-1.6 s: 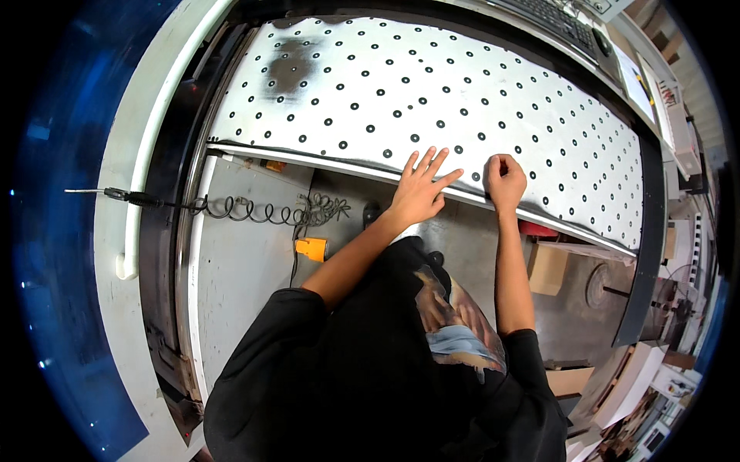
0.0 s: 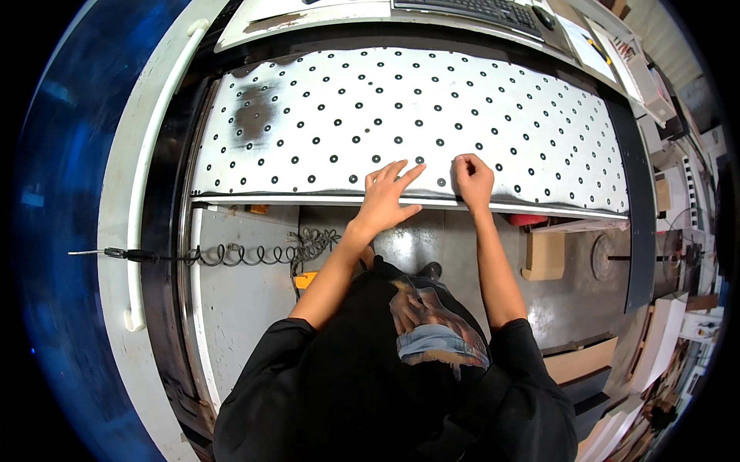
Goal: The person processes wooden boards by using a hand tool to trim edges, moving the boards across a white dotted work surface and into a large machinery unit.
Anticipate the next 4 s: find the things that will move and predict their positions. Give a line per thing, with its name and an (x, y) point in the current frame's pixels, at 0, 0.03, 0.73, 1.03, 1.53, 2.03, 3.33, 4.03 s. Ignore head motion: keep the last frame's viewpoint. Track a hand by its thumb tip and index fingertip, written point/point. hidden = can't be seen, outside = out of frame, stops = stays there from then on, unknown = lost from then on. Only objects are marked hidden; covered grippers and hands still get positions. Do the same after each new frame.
black air blow gun with metal nozzle and coiled hose: (124, 254) (124, 254) (124, 254) (124, 254) (124, 254) (124, 254) (234, 205) (378, 188)
left hand: (419, 210)/(423, 169) (420, 210)/(422, 168) (452, 385)/(526, 336) (430, 362)/(487, 318) (364, 362)/(417, 308) (302, 259)/(298, 209) (240, 195)/(254, 212) (390, 193)/(384, 211)
right hand: (460, 159)/(458, 161) (463, 161)/(460, 164) (382, 325)/(417, 316) (368, 320)/(403, 313) (318, 309)/(353, 304) (287, 264)/(314, 262) (439, 150)/(435, 151) (441, 142)/(442, 157)

